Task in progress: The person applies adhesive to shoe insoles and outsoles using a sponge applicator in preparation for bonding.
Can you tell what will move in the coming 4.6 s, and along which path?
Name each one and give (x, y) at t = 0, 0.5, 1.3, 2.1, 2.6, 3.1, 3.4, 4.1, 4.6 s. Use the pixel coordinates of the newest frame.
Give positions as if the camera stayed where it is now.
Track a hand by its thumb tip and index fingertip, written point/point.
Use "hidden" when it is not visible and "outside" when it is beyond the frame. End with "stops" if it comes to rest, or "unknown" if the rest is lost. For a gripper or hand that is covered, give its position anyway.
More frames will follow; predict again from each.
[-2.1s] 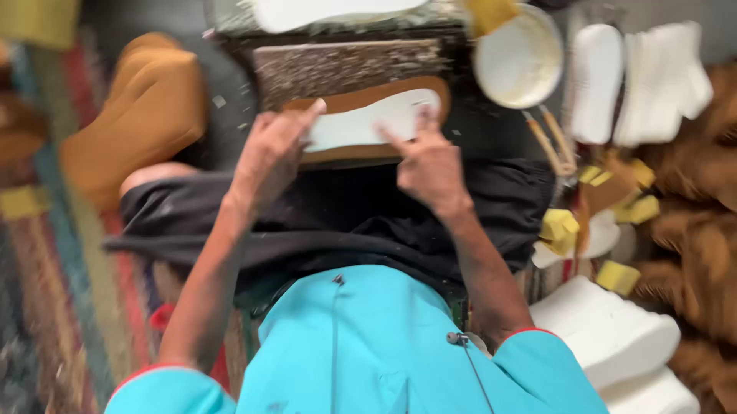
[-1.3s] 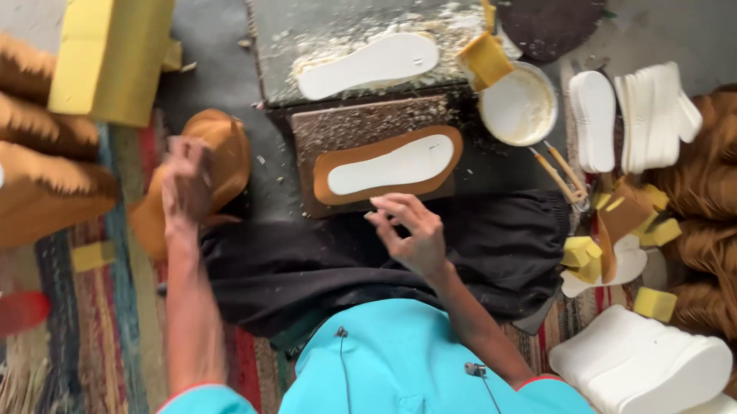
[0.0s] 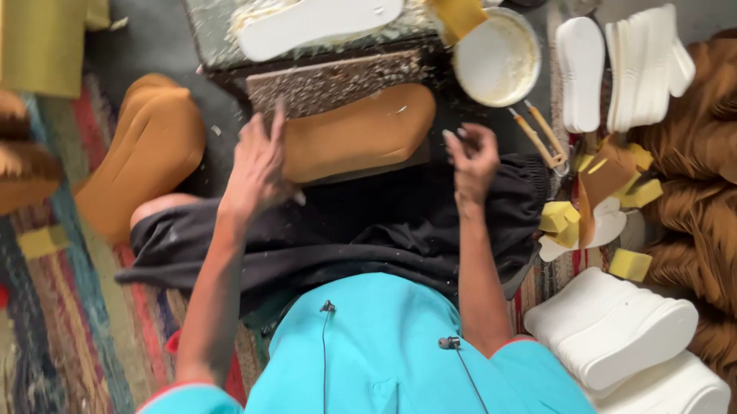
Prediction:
yellow sponge applicator: (457, 16) (457, 16) (431, 28) outside (250, 88) (393, 22) outside (422, 8) (422, 8)
white foam insole: (320, 20) (320, 20) (320, 20) (320, 20) (320, 20) (320, 20) outside (310, 154) (351, 146)
left hand: (291, 188)/(277, 101) (279, 114)/(262, 69) (253, 97)/(258, 61) (240, 55)/(237, 53) outside (219, 53)/(230, 54) outside (178, 194)/(176, 181) (279, 167)/(255, 147)
right hand: (449, 135)/(465, 127) (440, 55)/(474, 24) (434, 54)/(467, 30) (406, 3)/outside (270, 121)/(255, 94) (403, 48)/(391, 11) (440, 3)/outside (402, 103)/(409, 72) (421, 116)/(439, 94)

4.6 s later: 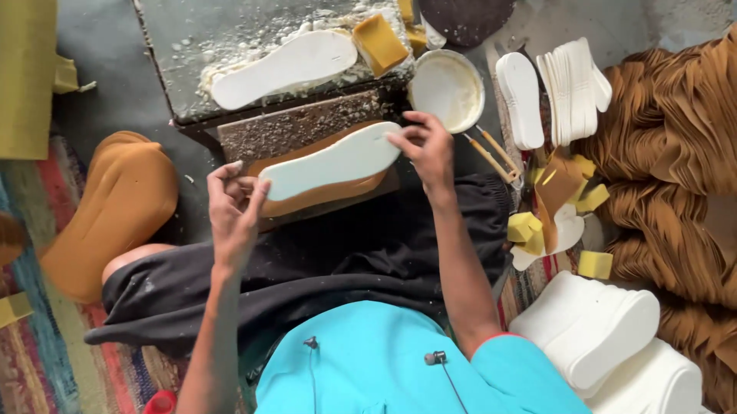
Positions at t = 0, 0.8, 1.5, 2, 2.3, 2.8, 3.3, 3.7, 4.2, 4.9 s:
brown sole-shaped sheet: (112, 216) (112, 216) (100, 217) (302, 257) (336, 190) (326, 169) (337, 157) stops
small stack of white insoles: (521, 100) (521, 100) (521, 100) (521, 100) (521, 100) (521, 100) (521, 100) (539, 82) (534, 84) (379, 181)
left hand: (264, 184)/(241, 167) (264, 187)/(240, 178) (113, 178)/(91, 169) (287, 262)/(294, 219) (285, 230)/(279, 197) (257, 192)/(247, 180) (187, 216)/(176, 214) (196, 225)/(172, 228) (246, 223)/(225, 209) (395, 183)/(378, 156)
right hand: (392, 131)/(407, 111) (372, 178)/(343, 150) (399, 181)/(396, 170) (326, 242)/(321, 215) (393, 158)/(395, 146) (379, 142)/(395, 135) (553, 130)/(548, 139) (526, 115)/(538, 111) (524, 107)/(546, 108) (425, 213)/(417, 183)

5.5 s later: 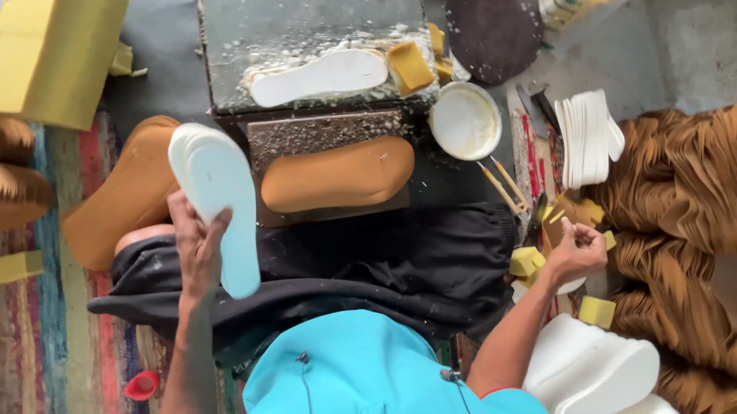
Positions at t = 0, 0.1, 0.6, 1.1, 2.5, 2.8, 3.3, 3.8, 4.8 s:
yellow sponge applicator: (409, 67) (409, 67) (409, 67) (455, 84) (485, 114) (483, 115) (471, 102) (398, 49) (351, 60)
small stack of white insoles: (219, 205) (226, 181) (317, 73) (322, 76) stops
left hand: (229, 209)/(204, 190) (239, 189)/(204, 165) (328, 92)/(334, 56) (303, 122)/(303, 46) (266, 111)/(243, 34) (360, 102)/(352, 2) (277, 88)/(269, 35) (249, 99)/(266, 88) (350, 59)/(388, 24)
right hand: (568, 223)/(579, 227) (579, 228)/(589, 219) (526, 151)/(529, 149) (447, 104)/(463, 75) (476, 136)/(490, 109) (483, 134)/(489, 113) (467, 123)/(479, 93) (416, 61)/(393, 52) (270, 147)/(265, 123)

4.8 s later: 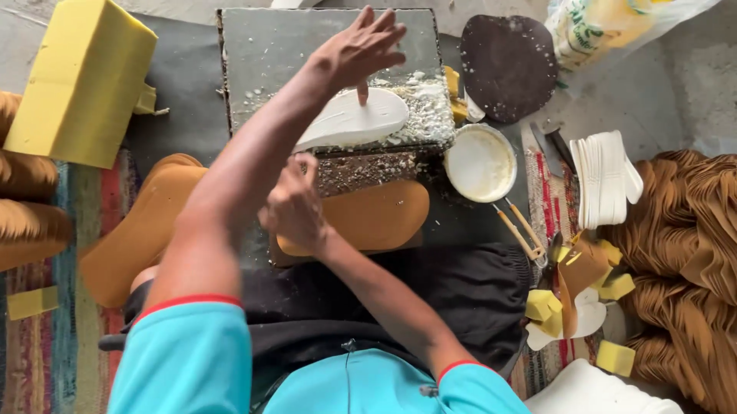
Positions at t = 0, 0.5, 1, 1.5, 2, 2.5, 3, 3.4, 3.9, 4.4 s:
yellow sponge applicator: (365, 105) (341, 111) (440, 58) (472, 95) (381, 111) stops
white foam insole: (340, 120) (340, 120) (340, 120) (358, 98) (289, 224) (369, 217) (354, 223) (357, 227) (364, 227) (364, 227)
left hand: (364, 96)/(404, 63) (265, 141)/(277, 121) (270, 143)/(285, 123) (278, 94)/(278, 85) (187, 228)/(179, 213) (301, 228)/(273, 200) (294, 232)/(269, 210) (299, 233)/(275, 215) (303, 229)/(318, 202) (220, 251)/(180, 243)
right hand: (280, 191)/(276, 168) (350, 133)/(327, 110) (447, 72)/(439, 42) (475, 115)/(487, 82) (389, 178)/(388, 160) (440, 198)/(449, 188) (408, 207)/(427, 199) (422, 234)/(385, 214) (411, 246)/(362, 219) (315, 356)/(313, 357)

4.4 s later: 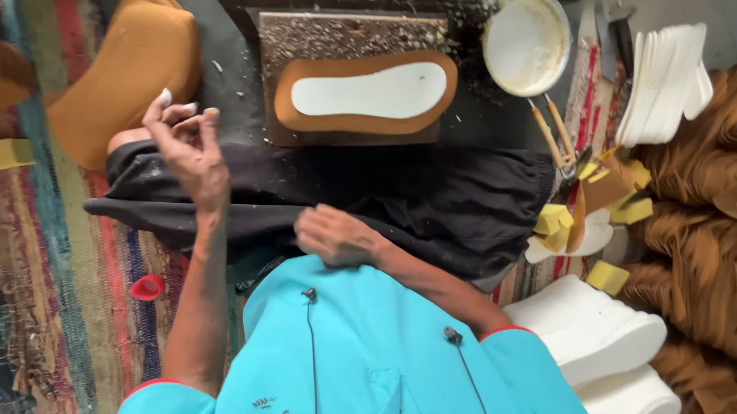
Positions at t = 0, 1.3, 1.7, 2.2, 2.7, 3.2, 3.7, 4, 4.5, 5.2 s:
yellow sponge applicator: outside outside outside outside outside outside outside (538, 58) outside outside
brown sole-shaped sheet: (124, 80) (145, 99) (143, 103) (353, 206) (413, 90) (404, 76) stops
left hand: (213, 111)/(167, 94) (146, 73)/(129, 66) (138, 72)/(126, 76) (312, 175)/(329, 170) (319, 100)/(313, 79) (267, 79)/(248, 57) (290, 5)/outside outside outside outside
right hand: (314, 237)/(311, 237) (349, 239)/(346, 240) (359, 246)/(354, 247) (373, 175)/(370, 134) (457, 85)/(459, 75) (459, 65)/(498, 59) (535, 33)/(562, 6) (542, 77)/(558, 57) outside outside

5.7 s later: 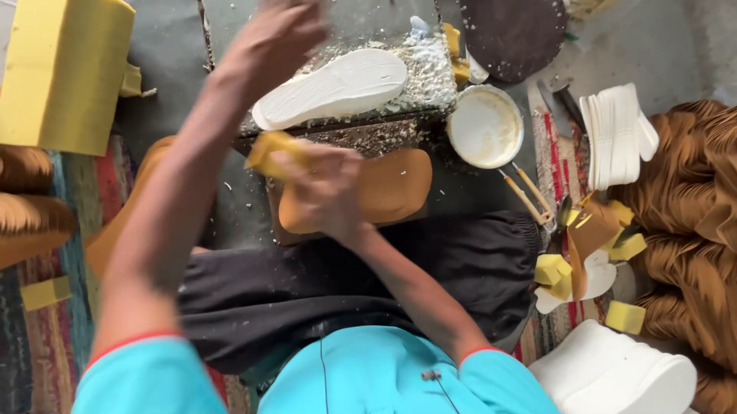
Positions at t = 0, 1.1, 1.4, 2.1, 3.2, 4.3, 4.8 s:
yellow sponge applicator: (276, 155) (388, 96) (388, 96) (388, 96) hidden hidden hidden
white foam insole: (330, 89) (251, 145) (303, 231) (345, 203) (347, 199) (348, 200) (347, 186)
left hand: (310, 55)/(312, 42) (167, 183)/(157, 176) (201, 257)/(196, 249) (283, 219)/(253, 191) (293, 209)/(270, 192) (289, 216)/(263, 205) (270, 222)/(255, 201)
right hand: (294, 187)/(278, 159) (363, 118)/(384, 83) (375, 196)/(381, 175) (405, 185)/(418, 186) (405, 220)/(369, 170) (396, 231)/(356, 197) (383, 258)/(368, 243)

